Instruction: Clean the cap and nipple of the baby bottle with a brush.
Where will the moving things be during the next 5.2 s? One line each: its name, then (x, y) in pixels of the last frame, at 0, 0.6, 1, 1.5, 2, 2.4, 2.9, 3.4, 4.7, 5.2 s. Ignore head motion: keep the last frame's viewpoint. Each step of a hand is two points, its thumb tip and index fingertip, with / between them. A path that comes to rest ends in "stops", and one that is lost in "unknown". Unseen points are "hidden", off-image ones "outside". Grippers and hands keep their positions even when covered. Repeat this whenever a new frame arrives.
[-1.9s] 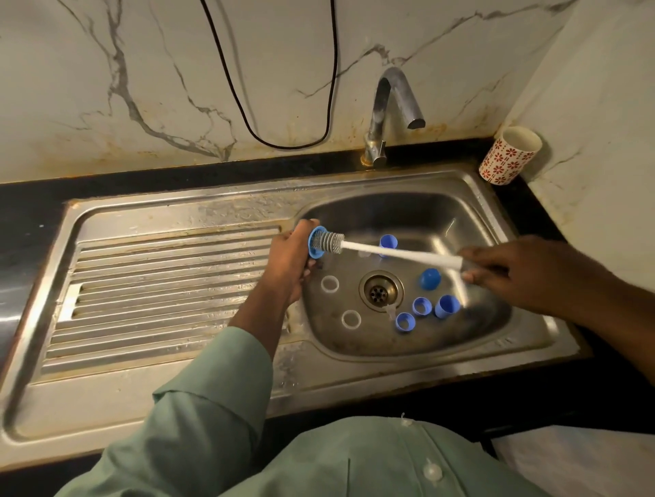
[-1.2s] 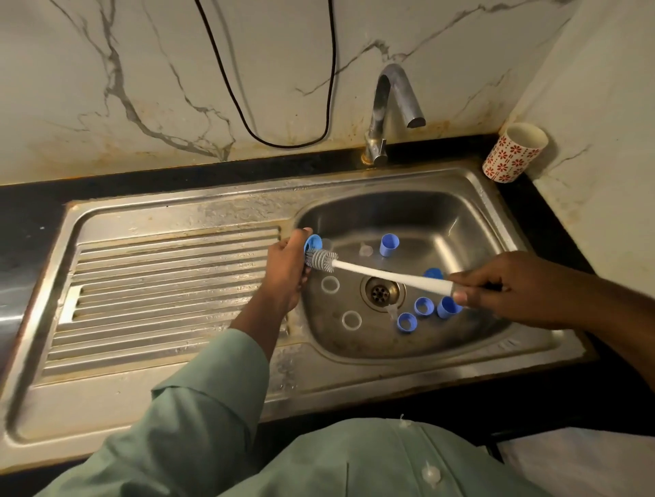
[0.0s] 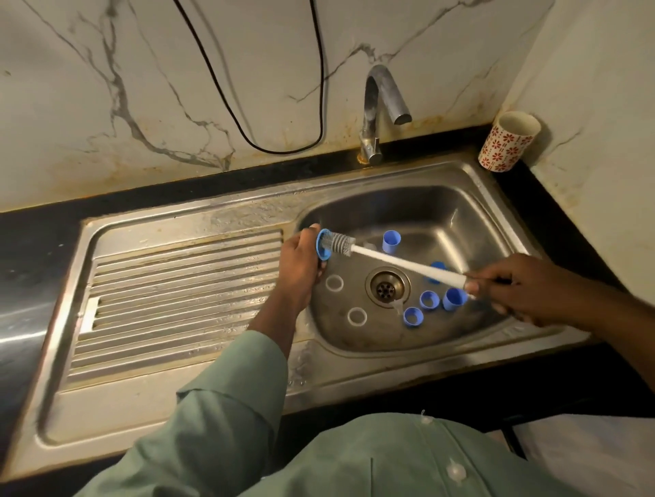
white bottle brush with grey bristles: (430, 272) (422, 274) (442, 261) (455, 241) (455, 243) (437, 250) (406, 263) (393, 264) (387, 260) (385, 260)
light blue bottle cap ring: (323, 245) (320, 241) (327, 242) (342, 241) (342, 215) (346, 226) (333, 237) (327, 231) (336, 234) (335, 233)
left hand: (313, 227)/(331, 246) (309, 228)/(333, 245) (326, 224)/(339, 251) (332, 226)/(352, 243) (330, 206)/(344, 212) (346, 215)/(343, 212) (335, 224)/(330, 227) stops
right hand: (465, 282)/(457, 287) (454, 287)/(442, 291) (486, 281)/(457, 249) (492, 250)/(479, 243) (491, 264)/(475, 239) (468, 271)/(450, 254) (423, 277)/(412, 256) (407, 280)/(395, 260) (400, 275)/(387, 260) (395, 276)/(384, 261)

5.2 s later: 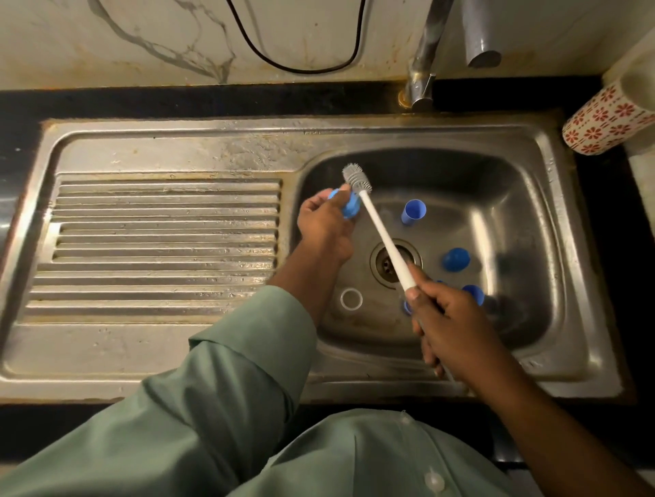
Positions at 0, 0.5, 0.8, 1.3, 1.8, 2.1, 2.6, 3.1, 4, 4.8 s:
white bottle brush with grey bristles: (398, 263) (393, 268) (408, 260) (403, 264) (395, 265) (397, 257) (391, 254) (392, 249) (387, 269) (386, 269)
light blue bottle cap ring: (346, 203) (329, 199) (346, 201) (340, 201) (336, 204) (343, 199) (333, 196) (345, 196) (303, 183) (321, 195)
left hand: (351, 192)/(339, 192) (340, 186)/(329, 186) (349, 190)/(343, 195) (347, 191)/(343, 194) (337, 195)/(332, 196) (347, 188)/(339, 187) (335, 183)/(329, 183) (347, 182)/(343, 183) (321, 174)/(318, 169) (318, 177)/(323, 174)
right hand: (406, 288)/(397, 264) (400, 291)/(394, 262) (420, 284)/(413, 254) (418, 288)/(410, 259) (406, 287)/(399, 260) (404, 279)/(394, 258) (400, 280)/(394, 252) (401, 275)/(395, 245) (394, 288)/(387, 270) (394, 295)/(386, 270)

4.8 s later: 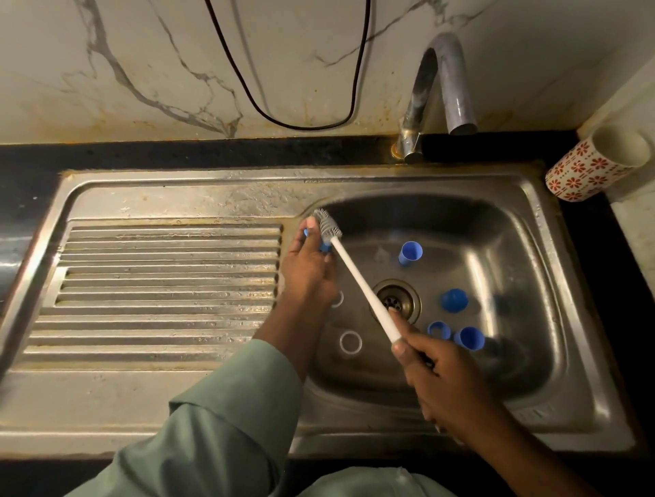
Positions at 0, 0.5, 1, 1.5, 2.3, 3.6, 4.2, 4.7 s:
white bottle brush with grey bristles: (383, 316) (387, 311) (391, 298) (395, 290) (392, 310) (405, 302) (480, 298) (471, 302)
light blue bottle cap ring: (319, 241) (324, 238) (333, 240) (349, 245) (317, 230) (357, 249) (412, 266) (445, 277)
left hand: (316, 224)/(321, 221) (311, 223)/(321, 217) (336, 221)/(338, 223) (352, 234)/(348, 226) (306, 222)/(317, 223) (348, 238)/(360, 234) (430, 290)/(445, 268) (395, 261)/(399, 252)
right hand: (391, 342)/(383, 317) (398, 337)/(386, 313) (405, 322)/(392, 310) (409, 318)/(400, 294) (404, 338)/(391, 316) (415, 326)/(406, 306) (487, 326)/(487, 301) (477, 329)/(475, 305)

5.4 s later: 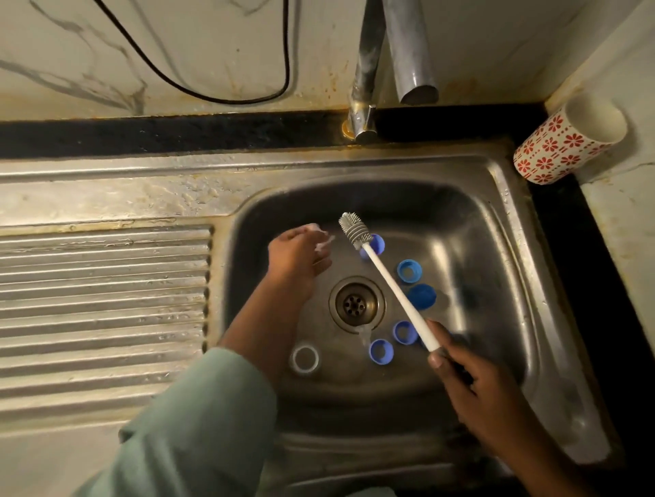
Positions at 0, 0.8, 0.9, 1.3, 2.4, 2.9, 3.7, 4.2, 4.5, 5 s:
white bottle brush with grey bristles: (417, 320) (381, 275) (367, 282) (354, 274) (351, 328) (351, 325) (349, 294) (346, 294) (363, 289) (352, 328)
clear silicone bottle nipple: (320, 238) (239, 267) (236, 274) (227, 287) hidden hidden hidden hidden hidden hidden
left hand: (327, 239)/(322, 231) (232, 242)/(242, 267) (228, 236)/(231, 274) (228, 271)/(226, 288) (215, 218)/(232, 235) (234, 233)/(235, 269) (232, 259)/(228, 279) (233, 263)/(233, 270) (254, 262)/(247, 278) (219, 193)/(246, 227)
right hand: (431, 358)/(431, 317) (424, 284)/(415, 258) (400, 288)/(390, 284) (386, 283)/(382, 265) (372, 327)/(354, 355) (372, 313)/(366, 337) (377, 315)/(377, 288) (365, 317)/(366, 308) (387, 305)/(390, 292) (371, 324)/(354, 371)

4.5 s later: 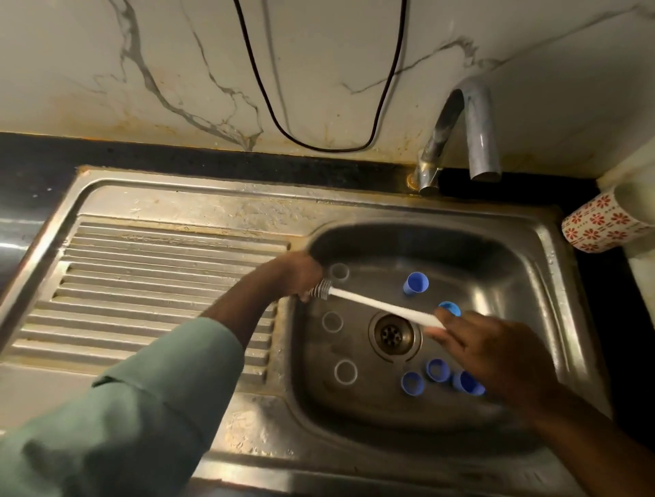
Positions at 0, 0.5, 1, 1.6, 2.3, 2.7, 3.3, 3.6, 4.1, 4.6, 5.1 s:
white bottle brush with grey bristles: (412, 316) (401, 346) (411, 355) (413, 318) (392, 344) (393, 333) (369, 335) (357, 338) (352, 323) (343, 317) (343, 348)
clear silicone bottle nipple: hidden hidden hidden hidden (300, 271) (299, 263) (282, 245) (278, 240) (297, 257) (311, 265) (268, 242)
left hand: (320, 278)/(313, 291) (318, 221)/(328, 249) (328, 237)/(324, 265) (309, 265)/(307, 286) (295, 236)/(296, 263) (297, 234)/(302, 257) (259, 218)/(291, 236) (282, 235)/(284, 245) (293, 248)/(299, 257) (307, 252)/(314, 266) (272, 230)/(270, 241)
right hand: (434, 332)/(435, 323) (419, 344)/(398, 384) (424, 344)/(412, 381) (429, 339)/(425, 340) (409, 358)/(407, 380) (418, 344)/(408, 357) (387, 377)/(371, 329) (367, 372)/(357, 327) (366, 356)/(360, 307) (354, 350)/(360, 299) (356, 375)/(356, 318)

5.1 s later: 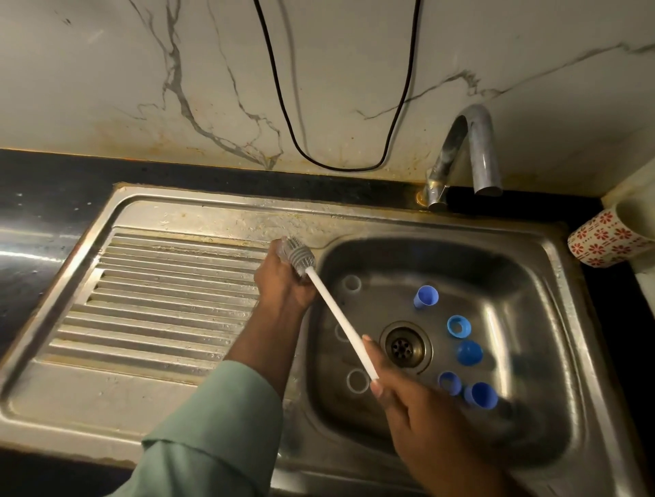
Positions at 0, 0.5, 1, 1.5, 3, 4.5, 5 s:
white bottle brush with grey bristles: (358, 346) (357, 308) (345, 341) (325, 315) (328, 337) (348, 320) (348, 321)
clear silicone bottle nipple: (287, 251) (294, 255) (295, 261) (297, 268) (286, 259) (283, 263) (305, 256)
left hand: (291, 240)/(289, 250) (298, 246)/(295, 254) (298, 256)/(297, 262) (302, 257)/(300, 268) (291, 250)/(290, 257) (257, 240)/(288, 248) (301, 261)/(303, 242)
right hand: (370, 372)/(370, 319) (361, 334)/(354, 299) (352, 365)/(340, 327) (334, 347)/(331, 307) (334, 372)/(333, 323) (354, 347)/(346, 309) (353, 343)/(348, 308)

